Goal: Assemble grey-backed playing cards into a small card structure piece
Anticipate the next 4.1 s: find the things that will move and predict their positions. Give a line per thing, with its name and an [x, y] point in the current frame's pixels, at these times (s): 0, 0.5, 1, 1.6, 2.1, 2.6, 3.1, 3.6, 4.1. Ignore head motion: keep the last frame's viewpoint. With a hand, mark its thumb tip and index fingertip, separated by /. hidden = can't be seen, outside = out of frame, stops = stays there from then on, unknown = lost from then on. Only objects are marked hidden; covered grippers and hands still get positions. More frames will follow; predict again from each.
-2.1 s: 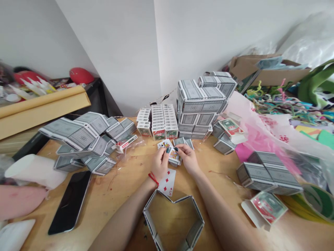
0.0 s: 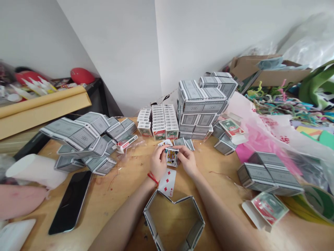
left hand: [164, 153]/[170, 146] [166, 152]/[167, 145] [168, 152]/[167, 154] [164, 150]/[165, 146] [164, 150]/[166, 145] [165, 153]/[166, 149] [163, 155]/[165, 153] [165, 157]/[167, 158] [166, 155]/[165, 157]
right hand: [176, 153]/[173, 149] [173, 154]/[170, 152] [178, 149]/[178, 149] [176, 150]/[176, 151] [173, 153]/[173, 150] [174, 152]/[175, 152] [174, 154]/[174, 153] [172, 155]/[173, 156] [171, 153]/[172, 156]

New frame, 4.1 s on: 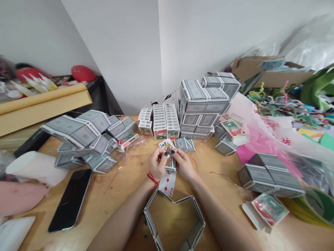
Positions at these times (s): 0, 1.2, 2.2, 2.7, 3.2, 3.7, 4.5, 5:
folded grey-backed card piece: [170, 161] [170, 159] [170, 160] [170, 157] [171, 159] [171, 158] [173, 156] [176, 153]
left hand: [166, 155]/[166, 157] [168, 151]/[169, 154] [169, 152]/[170, 158] [167, 150]/[169, 151] [170, 153]/[168, 158] [167, 152]/[170, 155] [170, 153]/[172, 151] [171, 155]/[174, 150]
right hand: [172, 152]/[173, 156] [172, 155]/[175, 158] [172, 156]/[175, 160] [172, 155]/[172, 156] [173, 156]/[174, 158] [172, 154]/[174, 158] [175, 152]/[175, 153] [180, 149]/[179, 150]

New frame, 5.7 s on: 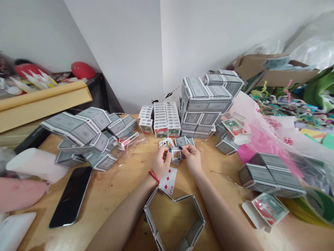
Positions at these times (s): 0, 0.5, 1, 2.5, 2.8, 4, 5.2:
left hand: [170, 152]/[171, 154] [169, 151]/[170, 146] [170, 151]/[169, 144] [167, 153]/[172, 145] [169, 151]/[173, 147] [176, 158]/[173, 156] [174, 160]/[172, 162]
right hand: [180, 147]/[182, 151] [177, 149]/[177, 144] [176, 150]/[176, 141] [180, 145]/[172, 148] [178, 148]/[174, 148] [184, 145]/[181, 143] [178, 148]/[174, 144]

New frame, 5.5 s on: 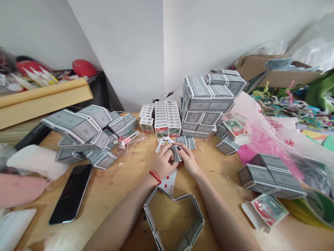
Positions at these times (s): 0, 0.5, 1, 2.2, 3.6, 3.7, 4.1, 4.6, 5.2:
folded grey-backed card piece: [176, 153] [174, 153] [174, 154] [180, 152] [178, 148] [178, 148] [178, 148] [174, 145] [174, 147]
face playing card: [162, 143] [161, 144] [161, 143] [161, 144] [172, 153] [172, 153] [171, 154] [168, 152] [168, 154]
left hand: [175, 158]/[173, 162] [176, 157]/[175, 153] [176, 159]/[177, 153] [170, 152]/[171, 155] [178, 157]/[174, 141] [177, 157]/[175, 141] [178, 157]/[176, 142] [172, 152]/[171, 139] [171, 153]/[173, 142]
right hand: [178, 148]/[173, 145] [176, 153]/[173, 146] [175, 154]/[174, 146] [174, 156]/[178, 141] [183, 152]/[180, 139] [183, 152]/[180, 139] [183, 153]/[179, 139] [180, 148]/[174, 145] [180, 148]/[174, 145]

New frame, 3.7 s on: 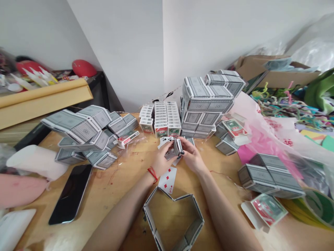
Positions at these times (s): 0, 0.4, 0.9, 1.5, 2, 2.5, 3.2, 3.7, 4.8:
left hand: [177, 157]/[175, 141] [177, 157]/[176, 142] [172, 152]/[170, 140] [171, 153]/[172, 142] [171, 153]/[173, 143] [172, 153]/[172, 142] [176, 158]/[173, 143] [174, 156]/[173, 142] [171, 154]/[170, 141]
right hand: [183, 152]/[180, 139] [182, 153]/[178, 139] [180, 148]/[174, 145] [179, 148]/[174, 145] [179, 148]/[175, 150] [179, 148]/[176, 148] [178, 149]/[177, 154] [178, 152]/[176, 152] [175, 153]/[174, 148]

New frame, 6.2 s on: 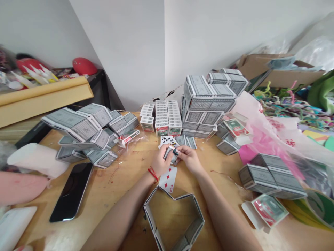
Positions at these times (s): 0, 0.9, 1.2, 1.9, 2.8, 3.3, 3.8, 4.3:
folded grey-backed card piece: [171, 154] [175, 156] [175, 156] [175, 156] [178, 153] [179, 152] [173, 157] [174, 157]
left hand: [173, 152]/[173, 151] [172, 150]/[170, 156] [172, 150]/[171, 156] [171, 150]/[170, 161] [178, 157]/[172, 166] [179, 156]/[175, 166] [170, 149]/[170, 161] [171, 149]/[168, 161]
right hand: [176, 153]/[176, 153] [179, 148]/[178, 153] [179, 147]/[178, 153] [178, 147]/[177, 155] [184, 144]/[182, 150] [184, 144]/[183, 151] [177, 148]/[175, 158] [177, 148]/[175, 157]

